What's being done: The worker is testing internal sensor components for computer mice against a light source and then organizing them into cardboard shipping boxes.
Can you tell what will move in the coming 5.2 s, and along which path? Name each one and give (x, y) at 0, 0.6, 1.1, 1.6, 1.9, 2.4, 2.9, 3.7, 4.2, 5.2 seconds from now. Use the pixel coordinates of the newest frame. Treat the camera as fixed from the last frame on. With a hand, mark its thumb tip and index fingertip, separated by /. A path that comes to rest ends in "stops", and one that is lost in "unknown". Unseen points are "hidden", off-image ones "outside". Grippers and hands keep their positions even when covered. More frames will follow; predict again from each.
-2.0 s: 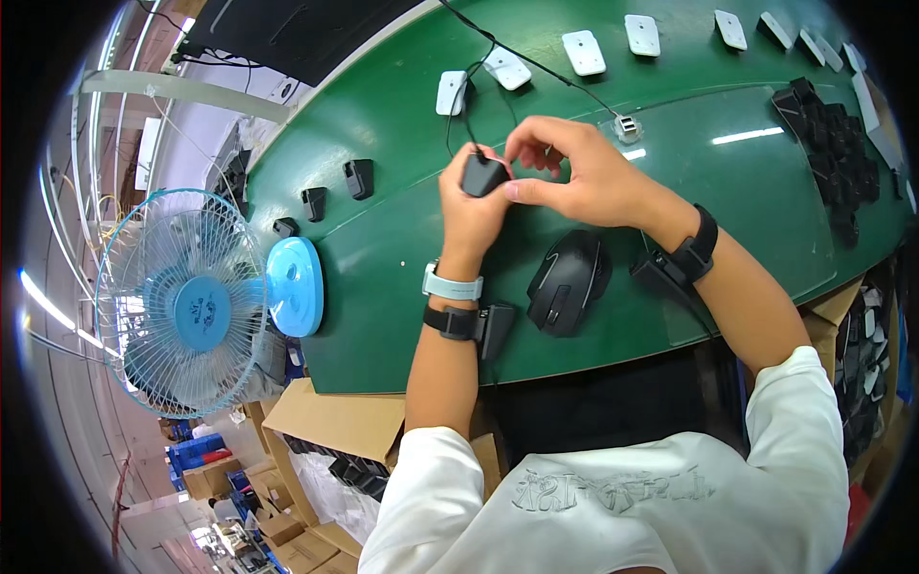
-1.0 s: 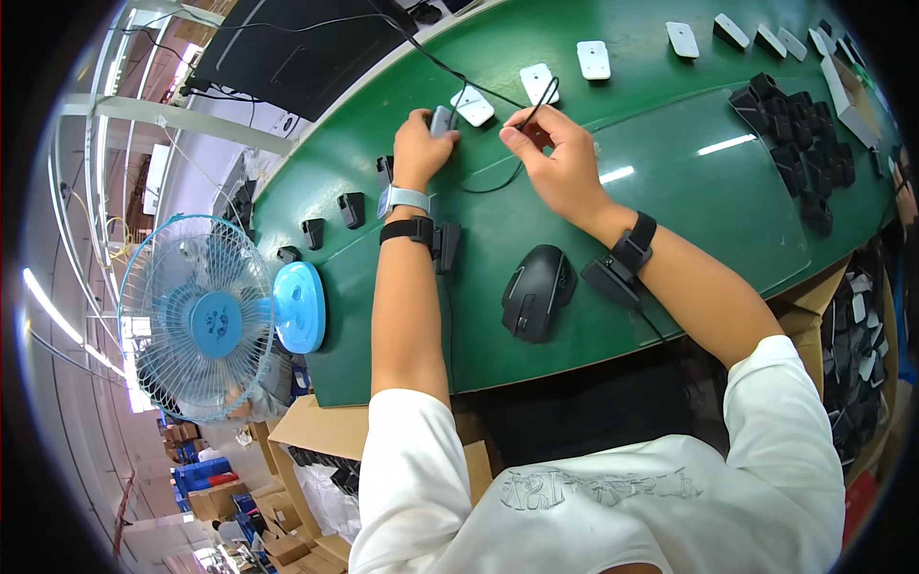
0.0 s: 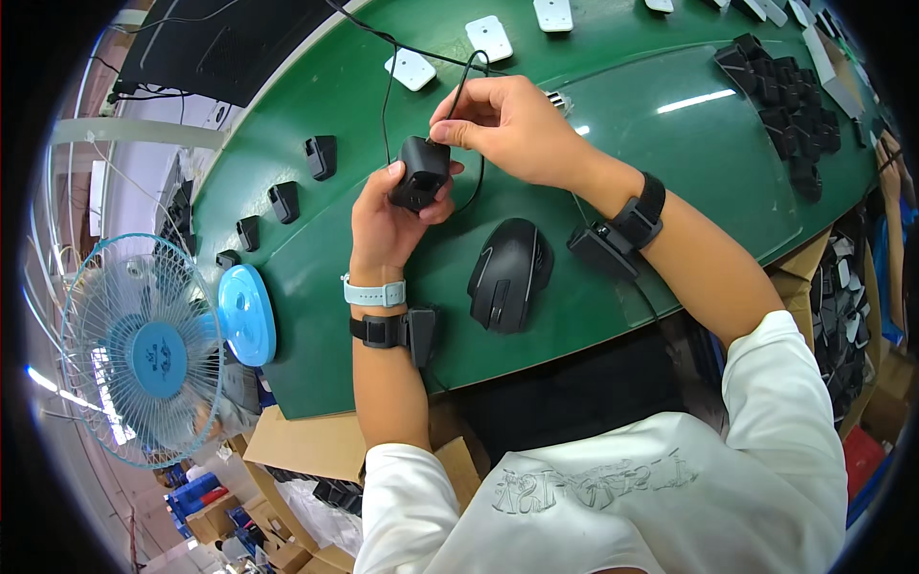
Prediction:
black computer mouse: (510, 276) (510, 276) (452, 161) (430, 117) (428, 110) (509, 266) stops
black USB cable: (467, 72) (421, 55) (360, 93) (333, 110) (324, 121) (410, 65) (465, 62) (470, 67) (462, 73) (436, 88)
black mouse dock with white base: (421, 172) (402, 166) (375, 153) (396, 155) (394, 157) (395, 165) (430, 152) (423, 162) (419, 168) (423, 176)
left hand: (391, 164)/(441, 160) (375, 157)/(429, 135) (331, 161)/(371, 126) (419, 178)/(375, 127) (410, 171)/(361, 124) (367, 177)/(399, 133) (371, 149)/(342, 137) (461, 172)/(425, 143) (454, 170)/(416, 146) (418, 163)/(439, 140)
right hand: (438, 132)/(438, 131) (462, 155)/(450, 132) (476, 192)/(419, 132) (429, 174)/(425, 66) (424, 178)/(421, 68) (479, 256)/(453, 212) (445, 134)/(440, 124) (446, 138)/(447, 128) (438, 151)/(446, 136) (457, 161)/(444, 152)

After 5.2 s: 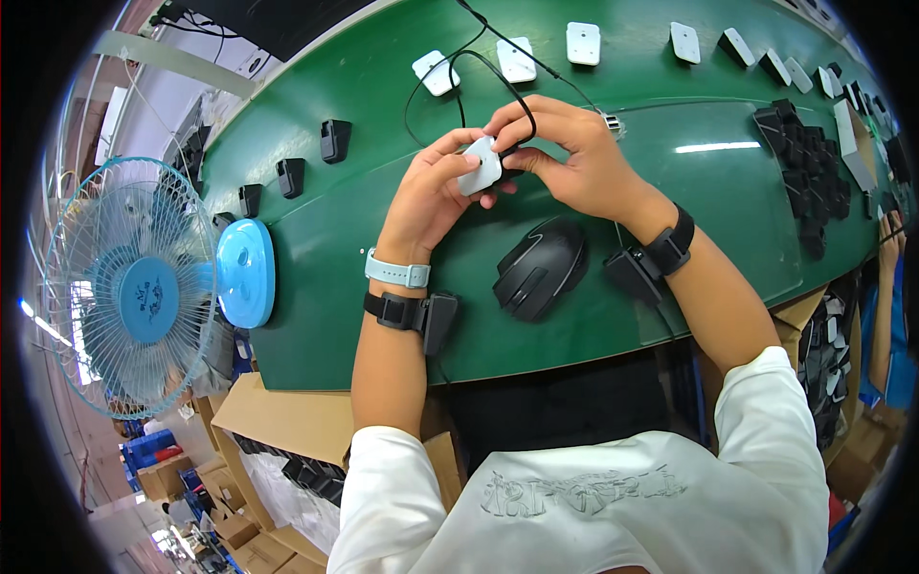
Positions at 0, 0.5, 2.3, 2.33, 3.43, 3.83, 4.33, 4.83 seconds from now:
black USB cable: (508, 85) (497, 95) (578, 44) (574, 43) (560, 112) (564, 93) (571, 93) (557, 108)
black mouse dock with white base: (482, 165) (485, 163) (396, 138) (393, 138) (435, 142) (434, 143) (416, 142) (395, 202)
left hand: (472, 151)/(492, 135) (478, 151)/(498, 139) (391, 128)/(401, 124) (385, 130)/(400, 125) (414, 144)/(446, 127) (405, 149)/(444, 123) (383, 149)/(423, 121) (354, 246)/(394, 187)
right hand: (514, 158)/(506, 147) (517, 154)/(509, 143) (545, 90)/(544, 95) (539, 104)/(538, 108) (510, 176)/(529, 162) (507, 147)/(534, 128) (514, 125)/(523, 123) (509, 148)/(522, 145)

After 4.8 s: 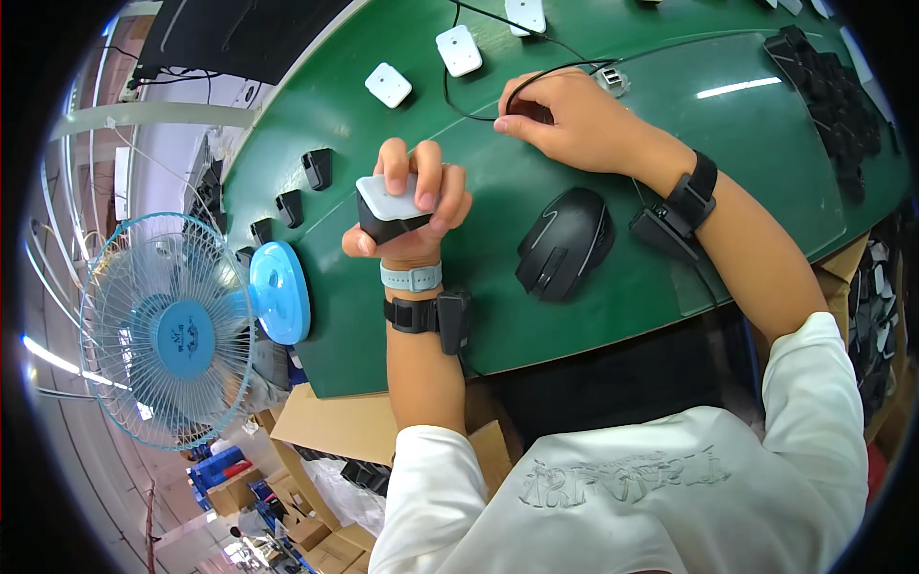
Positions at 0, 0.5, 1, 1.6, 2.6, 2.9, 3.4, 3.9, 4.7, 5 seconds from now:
black computer mouse: (564, 244) (564, 244) (564, 244) (564, 244) (564, 244) (517, 132) (499, 84) (557, 242) stops
black USB cable: (549, 72) (552, 71) (554, 75) (542, 52) (436, 27) (390, 42) (406, 34) (414, 33) (548, 48) (595, 26)
black mouse dock with white base: (392, 207) (391, 138) (353, 151) (327, 161) stops
black mouse dock with white base: (388, 85) (388, 85) (388, 85) (466, 143) (443, 122) (426, 111) (465, 121) (410, 133) (499, 122) (422, 125)
left hand: (359, 258)/(388, 191) (360, 166)/(399, 128) (361, 84)/(325, 116) (429, 136)/(463, 120) (428, 117)/(469, 97) (410, 121)/(430, 89) (476, 142)/(451, 86) (474, 110)/(457, 103) (537, 122)/(504, 101) (456, 111)/(409, 108)
right hand: (506, 124)/(521, 118) (508, 131)/(521, 123) (506, 130)/(518, 125) (482, 96)/(483, 101) (562, 216)/(529, 176) (537, 162)/(491, 109) (505, 131)/(498, 39) (595, 252)/(534, 219) (525, 81)/(522, 74) (529, 49)/(539, 60)

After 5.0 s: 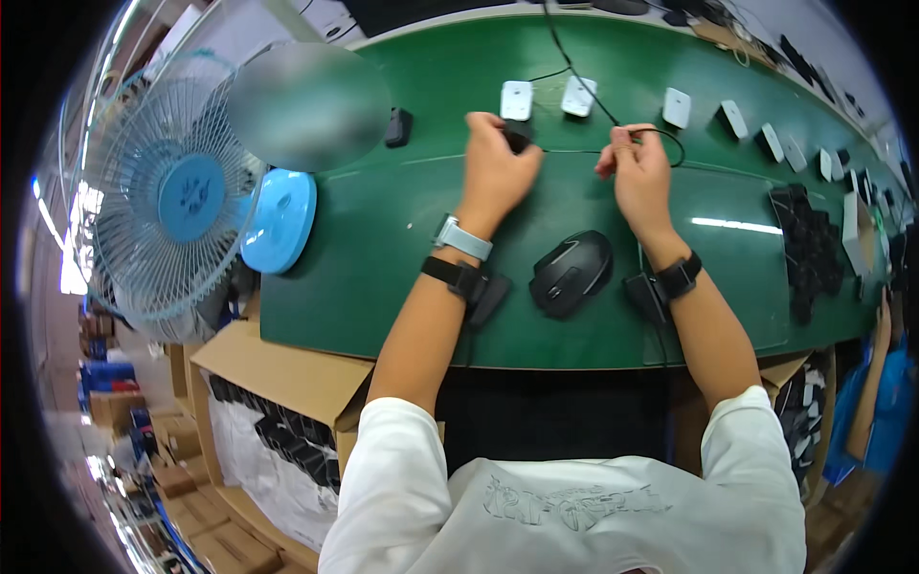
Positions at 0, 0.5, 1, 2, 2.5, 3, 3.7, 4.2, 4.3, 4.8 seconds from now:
black computer mouse: (570, 274) (570, 274) (570, 274) (593, 130) (573, 234) (581, 283) stops
black USB cable: (666, 133) (640, 138) (629, 134) (541, 71) (529, 66) (596, 135) (731, 151) (671, 127) (652, 129) (561, 136)
black mouse dock with white base: (514, 138) (504, 96) stops
black mouse dock with white base: (515, 100) (508, 83) (548, 170) (556, 140) (524, 145) (552, 165) (498, 94) (522, 96) stops
black mouse dock with white base: (577, 96) (577, 96) (577, 96) (577, 96) (577, 96) (577, 96) (577, 96) (560, 147) (556, 164) (514, 137)
left hand: (534, 142)/(499, 120) (526, 93)/(498, 89) (532, 151)/(567, 166) (556, 159)/(543, 117) (512, 157)/(520, 130) (561, 184)/(553, 165) (513, 94)/(477, 82) (549, 122)/(573, 144) (539, 143)/(568, 164) (499, 125)/(542, 133)
right hand: (615, 126)/(614, 137) (589, 139)/(592, 137) (576, 151)/(574, 153) (583, 160)/(597, 108) (593, 255)/(557, 214) (564, 191)/(570, 175) (702, 111)/(696, 117) (612, 121)/(607, 121) (588, 137)/(585, 140) (591, 236)/(572, 197)

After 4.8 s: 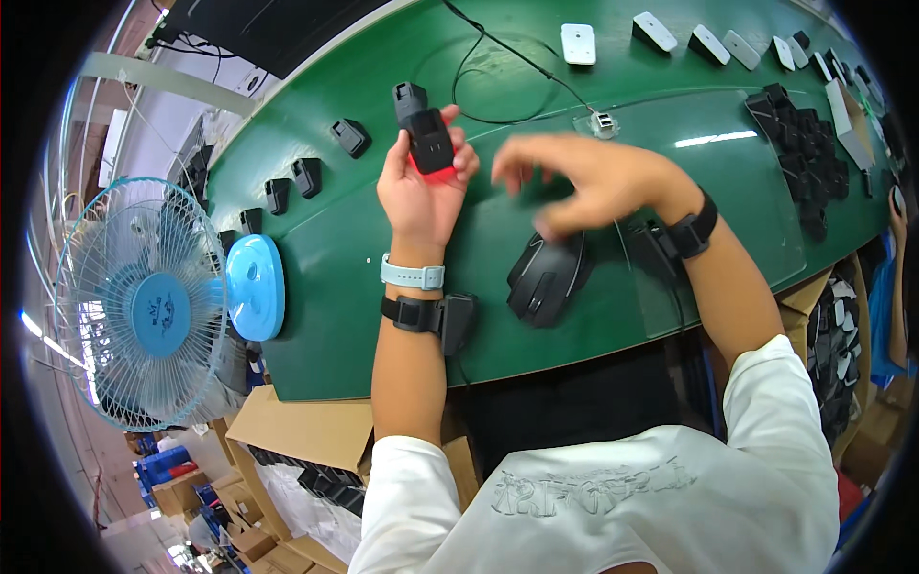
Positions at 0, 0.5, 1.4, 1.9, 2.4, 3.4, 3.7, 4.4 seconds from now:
black computer mouse: (549, 274) (502, 115) (524, 268) (539, 258) (539, 258) (539, 258) (539, 258) (524, 84)
black USB cable: (481, 119) (414, 55) (426, 57) (548, 111) (734, 70) (624, 50) (596, 104) (423, 55)
black mouse dock with white base: (429, 141) (442, 130) (438, 162) (496, 164) (432, 116) (438, 98) stops
black mouse dock with white base: (577, 44) (577, 44) (577, 44) (577, 44) (577, 44) (503, 125) (484, 154) (466, 132)
left hand: (411, 133)/(460, 123) (412, 136)/(432, 114) (436, 165)/(431, 146) (514, 174)/(498, 152) (442, 117)/(417, 114) (455, 121)/(499, 108) (449, 139)/(486, 125) (454, 135)/(455, 105)
right hand: (545, 219)/(511, 183) (518, 142)/(501, 104) (551, 274)/(503, 249) (491, 150)/(499, 143) (679, 18)/(671, 25) (518, 93)/(514, 96) (498, 129)/(504, 132) (526, 120)/(519, 66)

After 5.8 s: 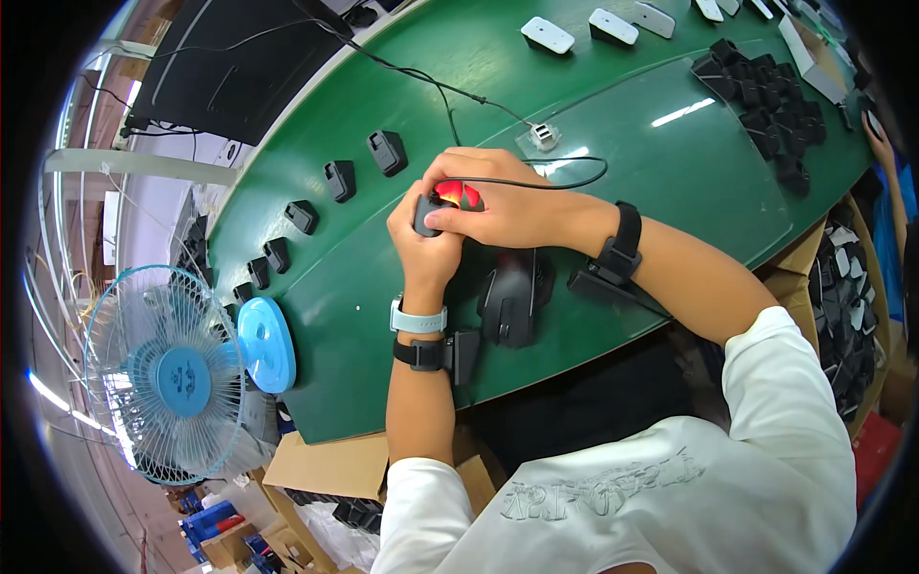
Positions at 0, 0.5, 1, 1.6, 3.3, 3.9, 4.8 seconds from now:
black computer mouse: (514, 298) (514, 298) (514, 298) (514, 298) (514, 298) (514, 298) (465, 127)
black USB cable: (531, 184) (528, 173) (532, 182) (529, 189) (540, 109) (545, 127) (383, 103)
black mouse dock with white base: (435, 211) (435, 204) (440, 204) (440, 204) (414, 137) stops
black mouse dock with white base: (547, 36) (547, 36) (547, 36) (547, 36) (448, 194) (452, 191) (432, 176)
left hand: (457, 205)/(447, 194) (456, 200)/(446, 186) (460, 200)/(449, 188) (461, 193)/(446, 188) (485, 190)/(436, 165) (473, 181)/(445, 181) (412, 185)/(415, 148)
right hand: (438, 221)/(435, 192) (441, 211)/(438, 186) (444, 210)/(445, 184) (441, 199)/(448, 183) (454, 170)/(461, 170) (468, 181)/(480, 175) (469, 160)/(463, 99)

